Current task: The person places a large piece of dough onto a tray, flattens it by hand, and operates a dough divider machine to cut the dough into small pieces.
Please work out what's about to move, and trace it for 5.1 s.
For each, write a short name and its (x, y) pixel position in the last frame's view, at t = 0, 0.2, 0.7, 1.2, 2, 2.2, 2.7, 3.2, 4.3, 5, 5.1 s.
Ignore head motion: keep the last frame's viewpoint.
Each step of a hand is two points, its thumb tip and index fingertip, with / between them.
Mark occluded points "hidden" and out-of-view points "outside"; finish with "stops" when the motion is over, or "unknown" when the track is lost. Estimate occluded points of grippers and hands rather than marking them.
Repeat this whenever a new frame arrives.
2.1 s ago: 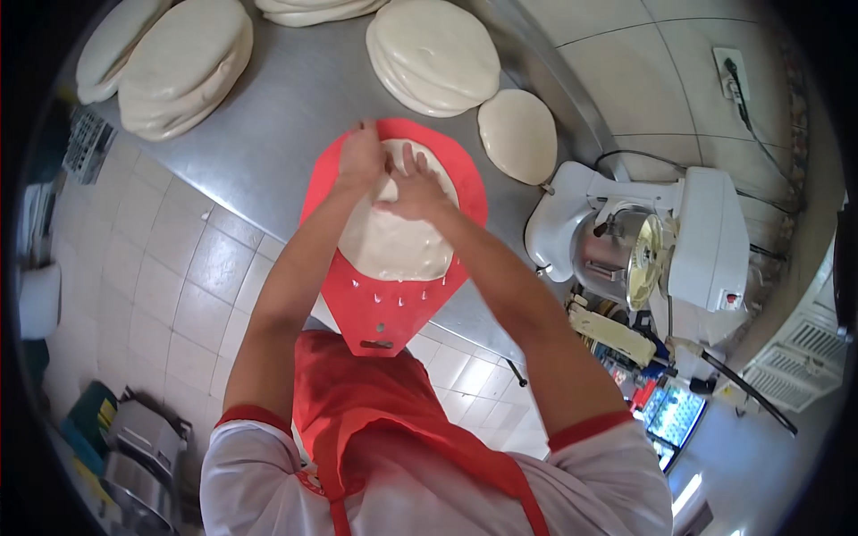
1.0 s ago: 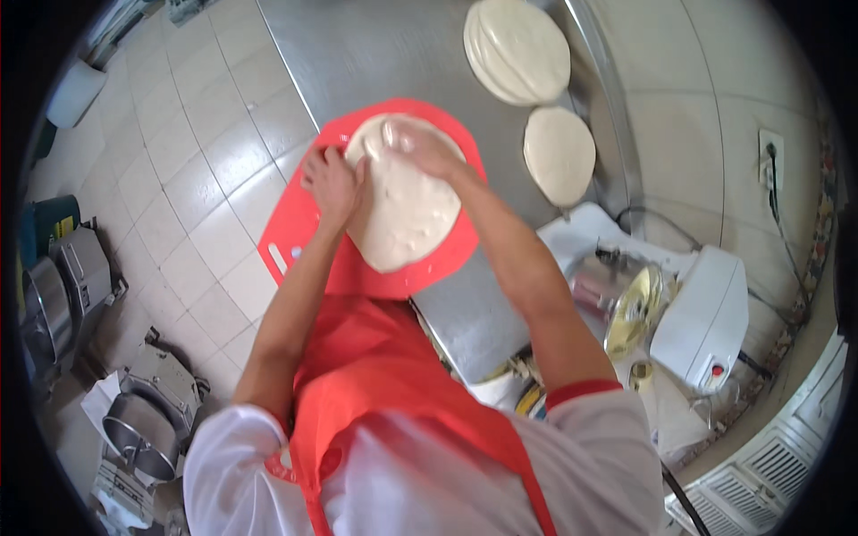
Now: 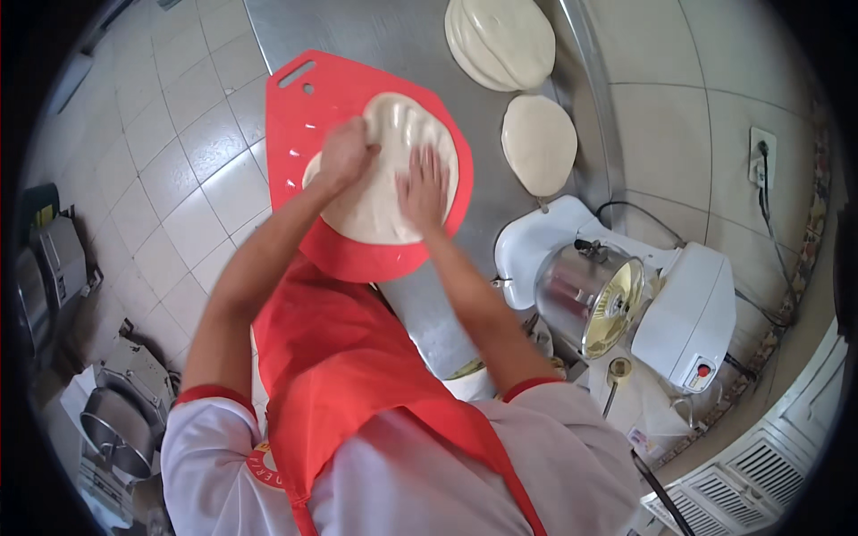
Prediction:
red plastic divider tray: (367, 167) (353, 186) (346, 179) (350, 188) (345, 172) (350, 174) (350, 175) (342, 158) (340, 155) (365, 154) (356, 152)
large flattened dough round: (385, 172) (364, 198) (361, 195) (356, 193) (360, 173) (353, 180) (351, 184) (345, 163) (343, 156) (369, 147) (360, 146)
left hand: (372, 144)/(363, 118) (366, 133)/(358, 105) (324, 138)/(314, 117) (358, 121)/(349, 99) (306, 146)/(281, 136) (351, 125)/(345, 109) (381, 105)/(377, 85) (329, 116)/(313, 99) (325, 113)/(324, 85) (409, 83)/(418, 65) (399, 85)/(409, 62)
right hand: (395, 178)/(416, 147) (361, 211)/(398, 174) (347, 195)/(357, 139) (338, 212)/(364, 168) (334, 170)/(333, 124) (350, 221)/(381, 179) (352, 180)/(394, 134) (347, 154)/(361, 107) (344, 141)/(357, 92) (371, 141)/(408, 121) (367, 135)/(406, 110)

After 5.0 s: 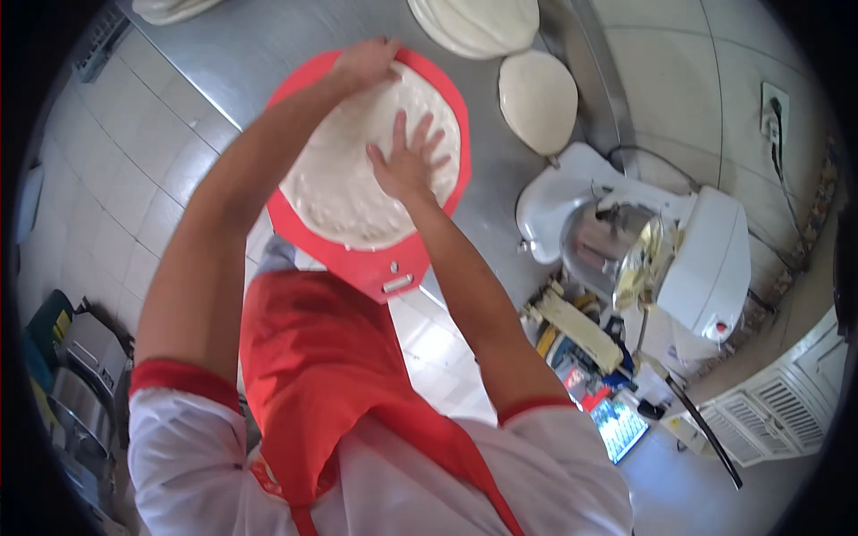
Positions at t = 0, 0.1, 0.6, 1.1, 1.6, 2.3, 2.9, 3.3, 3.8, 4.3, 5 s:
red plastic divider tray: (369, 163) (359, 164) (364, 162) (361, 162) (364, 167) (359, 162) (357, 163) (359, 155) (375, 162) (386, 164) (389, 144)
large flattened dough round: (370, 155) (361, 158) (365, 157) (358, 157) (359, 156) (360, 152) (353, 144) (360, 143) (375, 145) (386, 148) (392, 132)
left hand: (391, 76)/(393, 52) (381, 81)/(383, 53) (392, 135)/(390, 97) (363, 147)/(358, 100) (361, 106)/(348, 68) (314, 174)/(323, 114) (291, 259)/(337, 205) (335, 256)/(380, 220) (415, 225)/(437, 192) (337, 218)/(365, 199) (409, 142)/(428, 132)
right hand: (372, 151)/(402, 117) (365, 145)/(397, 105) (373, 164)/(396, 130) (369, 161)/(389, 128) (366, 157)/(386, 123) (403, 219)/(433, 232) (409, 262)/(393, 264) (406, 255)/(383, 257) (410, 259)/(388, 259) (345, 212)/(388, 215) (376, 160)/(425, 161)

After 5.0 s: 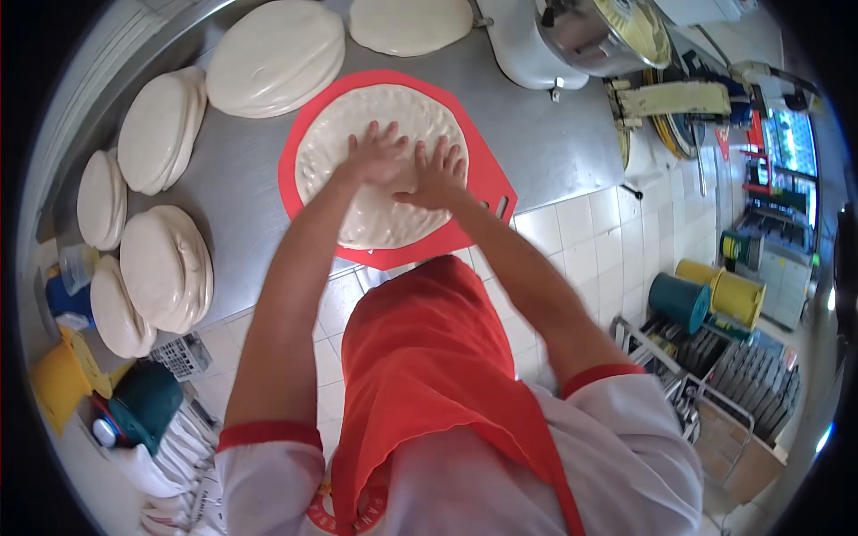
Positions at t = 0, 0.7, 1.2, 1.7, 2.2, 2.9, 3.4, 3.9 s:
red plastic divider tray: (391, 170) (397, 158) (400, 161) (390, 159) (391, 168) (406, 184) (477, 197) (620, 241)
large flattened dough round: (381, 166) (391, 154) (387, 156) (375, 162) (378, 175) (396, 182) (473, 190) (622, 235)
left hand: (400, 151)/(401, 127) (382, 116)/(366, 87) (383, 80)/(376, 83) (413, 228)/(395, 190) (431, 284)/(421, 222) (366, 186)/(345, 148) (427, 136)/(410, 126) (559, 201)/(555, 204)
right hand: (398, 187)/(425, 143) (452, 128)/(457, 118) (509, 194)/(523, 193) (497, 199)/(514, 198) (496, 219)/(506, 219) (482, 228)/(484, 226) (542, 243)/(540, 246) (652, 290)/(646, 294)

